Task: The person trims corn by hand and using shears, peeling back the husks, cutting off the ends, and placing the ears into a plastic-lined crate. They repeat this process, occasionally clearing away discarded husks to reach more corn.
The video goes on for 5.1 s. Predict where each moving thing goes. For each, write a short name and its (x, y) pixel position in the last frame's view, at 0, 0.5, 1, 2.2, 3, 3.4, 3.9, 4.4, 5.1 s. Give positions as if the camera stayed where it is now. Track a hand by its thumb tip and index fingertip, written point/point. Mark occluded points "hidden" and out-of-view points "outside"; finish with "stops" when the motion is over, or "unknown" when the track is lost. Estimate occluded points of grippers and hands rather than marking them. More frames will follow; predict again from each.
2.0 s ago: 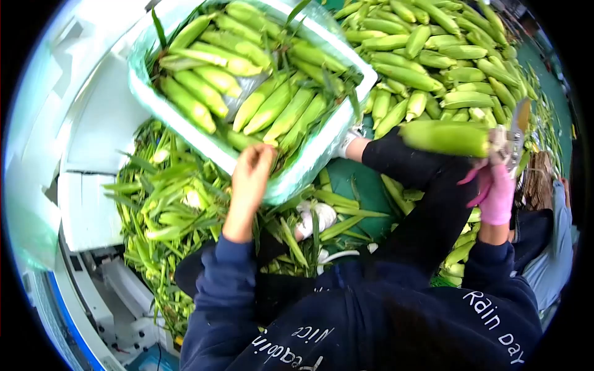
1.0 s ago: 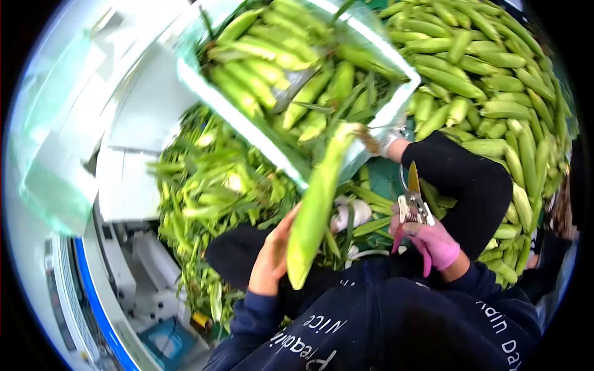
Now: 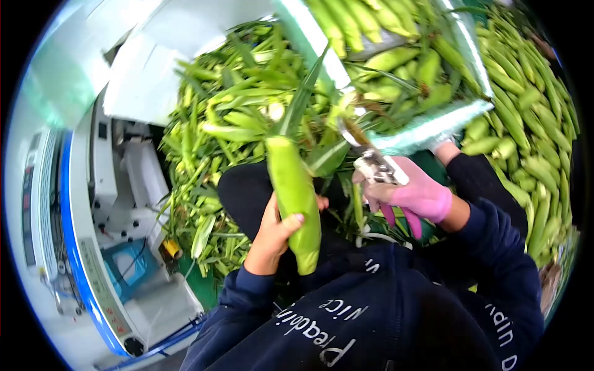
pink-handled pruning shears: (373, 162) (320, 187) (307, 232) (400, 188) (481, 207) (448, 209) (478, 210) (475, 205) (513, 221)
green ear of corn: (295, 199) (241, 165) (236, 206) (343, 210) hidden hidden (476, 222) (483, 194) (509, 218)
left hand: (304, 218)/(309, 183) (207, 174)/(223, 148) (210, 176)/(238, 162) (334, 222)/(323, 186) (398, 165)/(375, 127) (425, 204)/(416, 186) (431, 212)/(429, 217) (443, 210)/(437, 213) (455, 189)/(453, 214)
right hand: (367, 194)/(362, 185) (307, 216)/(307, 177) (308, 255)/(303, 233) (384, 218)/(380, 211) (471, 229)/(481, 190) (438, 225)/(460, 188) (466, 227)/(471, 192) (462, 211)/(475, 182) (504, 224)/(497, 196)

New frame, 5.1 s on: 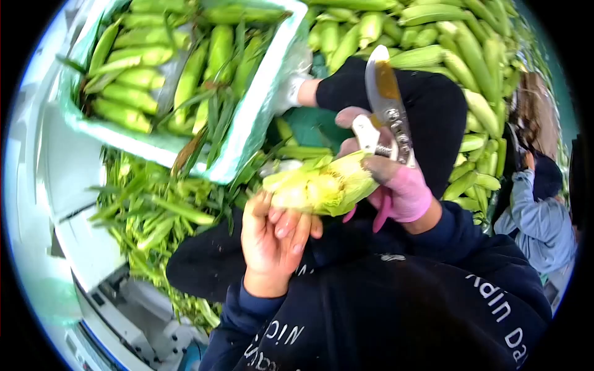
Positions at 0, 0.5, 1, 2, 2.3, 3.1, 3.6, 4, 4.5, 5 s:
pink-handled pruning shears: (390, 134) (526, 27) (347, 196) (229, 193) (206, 227) (236, 211) (299, 203) (328, 129) (228, 221) (214, 237)
green ear of corn: hidden hidden (184, 89) (209, 214) (202, 261) (192, 218) (310, 245) (223, 221) (210, 255) (184, 273)
left hand: (254, 189)/(269, 218) (230, 142)/(241, 142) (207, 49)/(204, 62) (236, 245)/(198, 228) (221, 298)/(211, 257) (188, 250)/(161, 244) (293, 271)/(296, 223) (186, 197)/(222, 188) (211, 245)/(195, 223) (193, 290)/(179, 253)
right hand: (362, 163)/(341, 123) (505, 18)/(503, 17) (350, 216)/(336, 206) (247, 215)/(234, 186) (213, 248)/(218, 235) (240, 249)/(236, 208) (311, 230)/(302, 221) (322, 176)/(301, 138) (238, 243)/(212, 207) (227, 270)/(213, 245)

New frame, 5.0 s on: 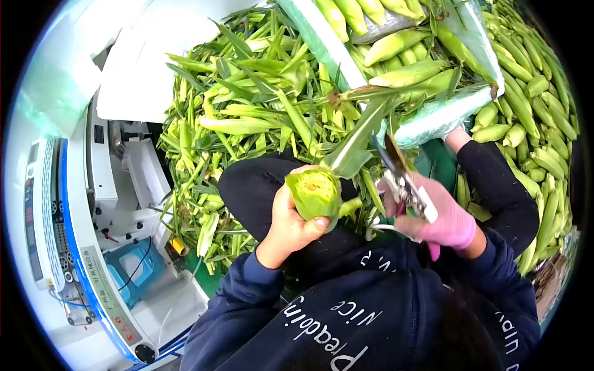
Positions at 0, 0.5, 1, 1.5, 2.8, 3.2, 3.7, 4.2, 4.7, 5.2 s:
pink-handled pruning shears: (407, 189) (409, 205) (439, 208) (429, 195) (560, 252) hidden (479, 223) (471, 199) (386, 191) (362, 203)
green ear of corn: (316, 195) (342, 198) (395, 226) (405, 195) (554, 229) hidden hidden hidden hidden hidden
green ear of corn: (408, 74) (408, 74) (408, 74) (408, 74) (408, 74) (408, 74) (408, 63) (365, 140) (316, 210) (321, 223)
left hand: (330, 223)/(316, 169) (359, 226)/(343, 172) (385, 251)/(393, 201) (407, 204)/(395, 192) (550, 238)/(569, 210) (467, 169)/(473, 155) (408, 77)/(406, 66) (357, 102)/(381, 116) (314, 215)/(331, 193) (317, 233)/(337, 214)
right hand: (395, 228)/(384, 194) (397, 241)/(393, 216) (422, 237)/(428, 203) (423, 207)/(425, 184) (557, 250)/(556, 236) unknown

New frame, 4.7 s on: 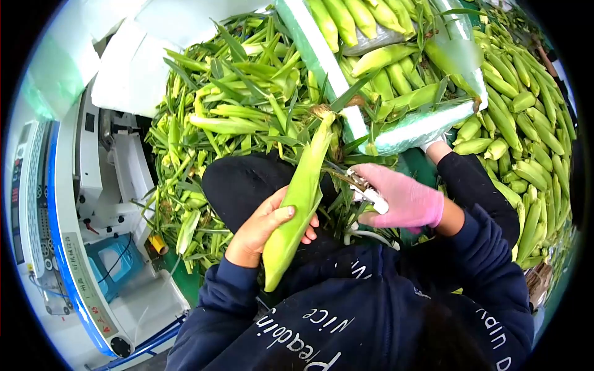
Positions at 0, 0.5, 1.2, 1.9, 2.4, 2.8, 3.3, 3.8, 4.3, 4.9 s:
pink-handled pruning shears: (364, 190) (341, 202) (319, 182) (280, 196) (344, 171) (415, 179) (456, 195) (509, 191) (558, 272) (515, 302)
green ear of corn: (296, 206) (300, 220) (260, 158) (228, 234) (282, 212) (363, 198) (404, 189) (474, 183) hidden hidden
green ear of corn: (382, 58) (382, 58) (382, 58) (382, 58) (382, 58) (382, 58) (382, 58) (382, 58) (382, 58) (401, 79)
loose corn husk: hidden hidden hidden (209, 170) (291, 65) hidden hidden hidden hidden hidden
left hand: (294, 209)/(311, 191) (296, 227)/(316, 212) (211, 163)/(229, 147) (190, 215)/(241, 191) (304, 228)/(285, 200) (377, 229)/(351, 169) (405, 197)/(387, 167) (470, 149)/(470, 141) (411, 100)/(403, 92) (406, 77)/(393, 67)
right hand: (363, 218)/(355, 180) (349, 220)/(344, 201) (307, 198)/(320, 157) (280, 245)/(255, 212) (324, 201)/(320, 191) (396, 200)/(384, 183) (433, 205)/(425, 178) (504, 195)/(493, 178) (552, 266)/(548, 261) (511, 291)/(505, 291)

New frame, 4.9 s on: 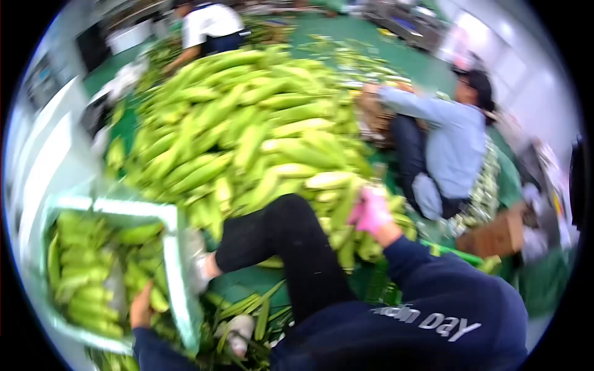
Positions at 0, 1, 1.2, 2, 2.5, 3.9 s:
pink-handled pruning shears: (376, 178) outside outside outside outside outside
green ear of corn: (147, 288) outside outside outside outside hidden
left hand: (144, 286)/(138, 285) outside outside unknown
right hand: (361, 189)/(360, 197) outside outside outside outside outside

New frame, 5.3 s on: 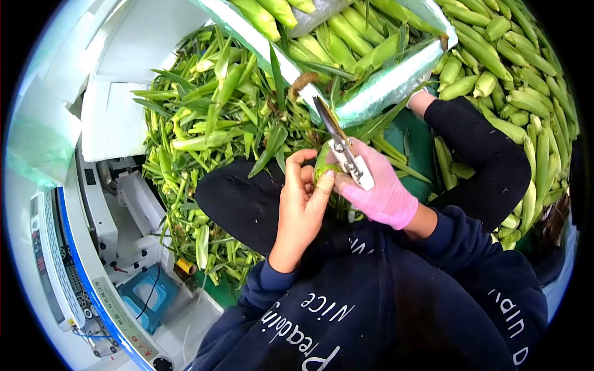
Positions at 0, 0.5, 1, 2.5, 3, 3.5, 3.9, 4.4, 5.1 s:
pink-handled pruning shears: (346, 155) (427, 147) (571, 210) (392, 135) (345, 176) (267, 21) (308, 188) (285, 151) (313, 153)
green ear of corn: (327, 165) (373, 187) (551, 166) hidden hidden hidden hidden hidden hidden
green ear of corn: hidden hidden hidden (325, 128) (286, 181) (216, 205) (187, 171) (233, 138) (236, 160)
left hand: (330, 173)/(314, 155) (345, 166)/(354, 148) (340, 26)/(341, 26) (341, 164)/(303, 121) (296, 228)/(289, 167) (183, 202)/(197, 181) (166, 187)/(172, 166) (210, 148)/(215, 134) (213, 164)/(228, 149)
right hand: (337, 178)/(334, 157) (416, 179)/(396, 156) (562, 217)/(561, 201) (393, 162)/(384, 112) (355, 206)/(342, 187) (230, 91)/(238, 58) (321, 197)/(316, 173) (277, 172)/(280, 119) (307, 178)/(301, 144)

